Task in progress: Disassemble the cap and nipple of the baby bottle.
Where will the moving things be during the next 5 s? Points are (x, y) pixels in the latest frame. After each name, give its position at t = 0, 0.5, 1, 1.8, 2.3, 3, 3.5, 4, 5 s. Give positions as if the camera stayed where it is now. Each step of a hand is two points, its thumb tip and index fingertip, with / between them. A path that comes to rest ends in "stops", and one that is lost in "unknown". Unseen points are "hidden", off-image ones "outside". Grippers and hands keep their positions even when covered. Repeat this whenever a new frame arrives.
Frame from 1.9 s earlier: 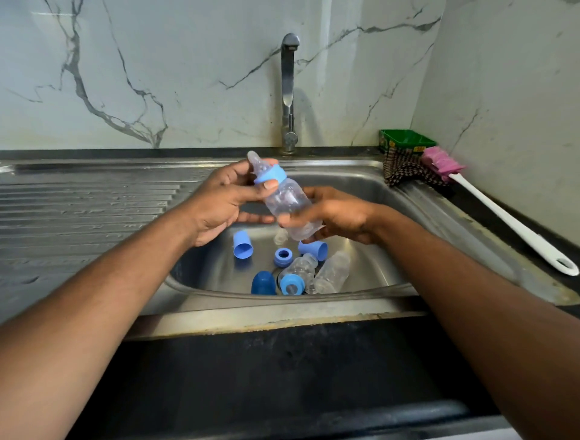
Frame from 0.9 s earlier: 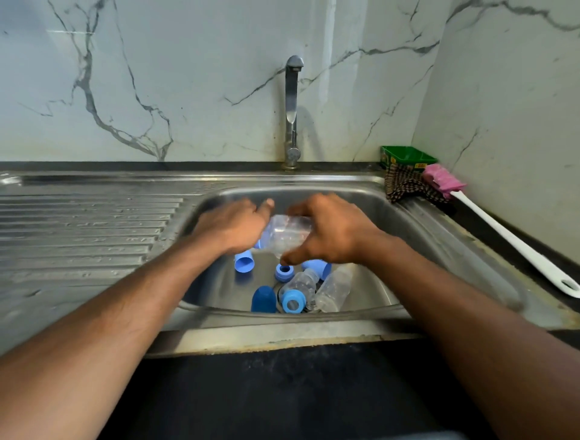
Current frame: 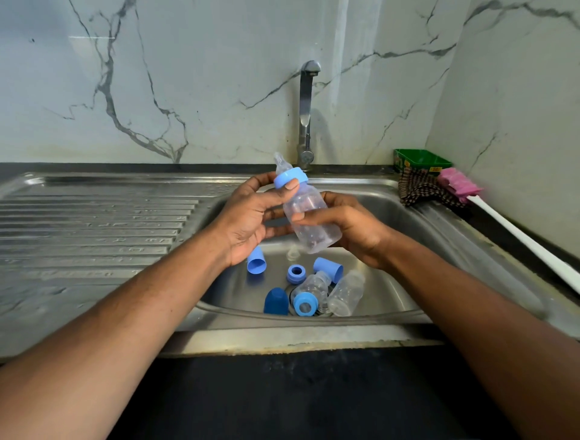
clear baby bottle body: (312, 219) (311, 235) (350, 277) hidden hidden (311, 309) stops
blue screw ring: (290, 178) (277, 192) (275, 218) (292, 216) (295, 215) (300, 221) (299, 224) (287, 246) (282, 282)
clear bottle nipple: (282, 163) (266, 181) (276, 204) (306, 202) (315, 203) (319, 208) (314, 218) (318, 241) (271, 266)
left hand: (297, 188)/(291, 178) (291, 202)/(285, 189) (296, 233)/(285, 218) (312, 238)/(297, 208) (303, 207)/(304, 216) (306, 211)/(310, 219) (302, 221)/(313, 223) (293, 268)/(299, 242) (276, 270)/(277, 238)
right hand: (295, 219)/(291, 209) (295, 221)/(292, 229) (293, 255)/(313, 262) (298, 216)/(297, 211) (305, 214)/(305, 206) (312, 210)/(309, 214) (317, 218)/(312, 217) (320, 246)/(322, 236) (324, 258)/(308, 246)

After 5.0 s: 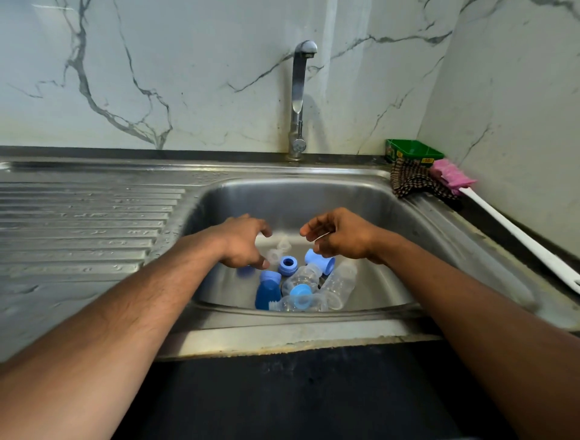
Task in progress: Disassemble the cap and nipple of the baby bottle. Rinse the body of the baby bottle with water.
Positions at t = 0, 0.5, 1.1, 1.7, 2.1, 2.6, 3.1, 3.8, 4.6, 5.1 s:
clear baby bottle body: (340, 283) (340, 283) (340, 283) (339, 290) (351, 246) (340, 185) (328, 186) (303, 159) (305, 158) (297, 180)
left hand: (268, 263)/(270, 230) (284, 253)/(286, 225) (321, 261)/(319, 239) (313, 264)/(301, 248) (304, 218)/(304, 214) (285, 195)/(290, 185) (310, 122)/(296, 135) (289, 119)/(287, 132) (309, 151)/(299, 151) (274, 160)/(285, 173)
right hand: (318, 250)/(302, 238) (308, 239)/(302, 228) (353, 239)/(344, 230) (355, 294)/(328, 269) (327, 241)/(345, 242) (331, 190)/(342, 185) (320, 181)/(326, 171) (297, 150)/(301, 150) (311, 154)/(282, 168) (282, 180)/(295, 175)

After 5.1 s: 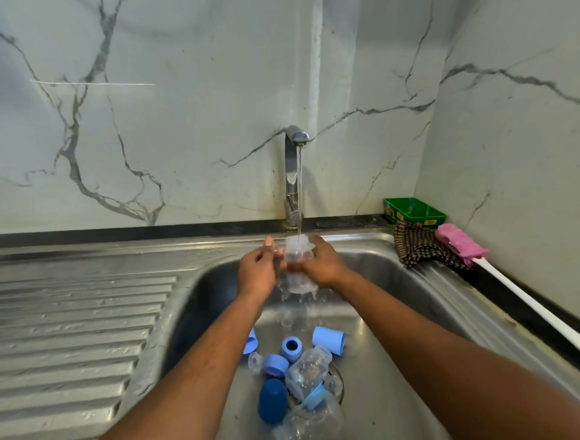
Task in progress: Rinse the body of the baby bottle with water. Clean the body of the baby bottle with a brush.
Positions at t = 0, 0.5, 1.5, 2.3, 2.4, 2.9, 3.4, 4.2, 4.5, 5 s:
clear baby bottle body: (298, 265) (310, 269) (298, 289) (309, 283) (312, 294) (317, 280) (317, 288) (313, 284) (323, 286) (348, 326)
left hand: (271, 239)/(284, 252) (294, 248)/(296, 253) (270, 257)/(285, 272) (288, 271)/(297, 285) (282, 271)/(289, 284) (282, 272)/(287, 273) (278, 234)/(293, 252) (266, 193)/(286, 212) (316, 250)/(323, 273) (380, 301)/(330, 298)
right hand: (282, 261)/(294, 252) (289, 274)/(304, 255) (283, 296)/(292, 271) (311, 302)/(308, 247) (316, 310)/(314, 262) (311, 286)/(320, 233) (299, 283)/(315, 279) (295, 295)/(306, 264) (304, 290)/(321, 263) (472, 284)/(481, 255)

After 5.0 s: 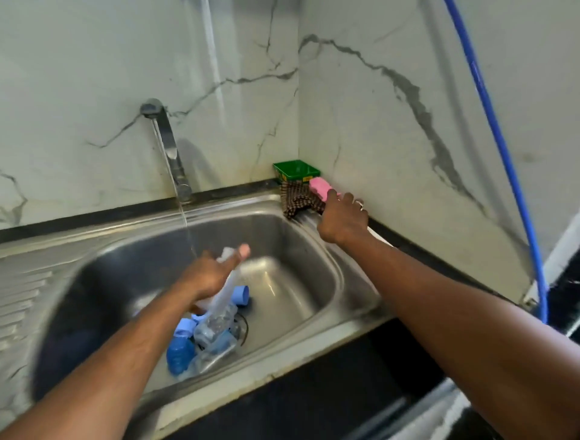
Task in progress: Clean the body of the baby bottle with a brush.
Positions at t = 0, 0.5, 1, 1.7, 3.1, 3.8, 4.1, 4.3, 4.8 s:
clear baby bottle body: (224, 272) (173, 281) (149, 264) (142, 250) (129, 238) (137, 235) (126, 240) (133, 239) (117, 252)
pink sponge brush with white handle: (364, 227) (265, 218) (198, 262) (187, 251) (164, 268) (178, 265) (168, 263) (189, 258) (179, 245)
left hand: (249, 246)/(220, 257) (167, 228)/(185, 275) (141, 234)/(166, 244) (120, 221)/(152, 233) (117, 227)/(145, 231) (126, 222)/(152, 225) (116, 221)/(143, 226) (108, 216)/(146, 229) (113, 224)/(137, 225)
right hand: (327, 220)/(334, 197) (197, 197)/(203, 175) (155, 253)/(156, 235) (145, 244)/(118, 219) (130, 262)/(108, 243) (137, 261)/(102, 237) (129, 257)/(89, 235) (132, 257)/(95, 230) (139, 229)/(120, 197)

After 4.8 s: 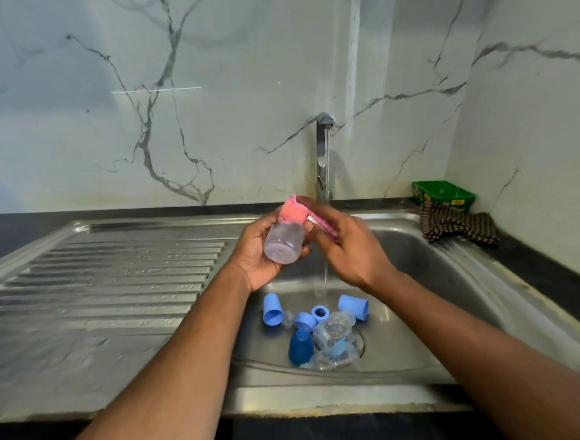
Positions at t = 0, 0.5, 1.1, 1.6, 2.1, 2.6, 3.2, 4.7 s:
clear baby bottle body: (285, 239) (283, 242) (275, 240) (272, 237) (283, 247) (286, 251) (284, 232) (294, 239)
pink sponge brush with white handle: (347, 243) (350, 268) (331, 258) (336, 266) (333, 247) (346, 249) (343, 270) (354, 240)
left hand: (288, 214)/(304, 219) (257, 197)/(298, 223) (273, 200)/(290, 216) (268, 215)/(288, 222) (277, 203)/(299, 221) (286, 219)/(303, 226) (288, 206)/(307, 216) (295, 207)/(308, 221)
right hand: (308, 223)/(299, 193) (290, 258)/(270, 231) (295, 243)/(286, 208) (278, 262)/(253, 239) (297, 235)/(279, 208) (306, 234)/(282, 210) (277, 264)/(258, 243) (320, 216)/(313, 190)

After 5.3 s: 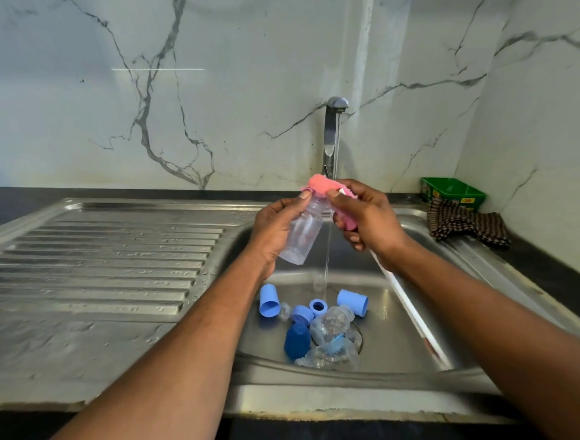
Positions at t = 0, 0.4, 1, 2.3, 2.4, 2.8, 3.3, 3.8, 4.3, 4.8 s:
clear baby bottle body: (303, 231) (302, 221) (303, 223) (296, 210) (297, 210) (291, 211) (300, 220) (316, 222) (314, 215) (330, 228)
pink sponge brush with white handle: (372, 251) (354, 238) (354, 234) (364, 231) (366, 229) (355, 239) (357, 224) (367, 261) (373, 267) (381, 270)
left hand: (315, 196)/(314, 206) (293, 193)/(309, 205) (287, 189)/(310, 205) (271, 202)/(296, 210) (272, 200)/(294, 210) (280, 186)/(283, 206) (299, 190)/(313, 204) (327, 218)/(322, 212) (345, 236)/(317, 214) (319, 214)/(340, 244)
right hand: (332, 193)/(322, 190) (311, 220)/(300, 197) (311, 221)/(297, 201) (312, 217)/(333, 211) (312, 216)/(339, 208) (302, 222)/(322, 216) (323, 194)/(324, 183) (344, 194)/(331, 203) (328, 196)/(330, 210) (338, 189)/(338, 200)

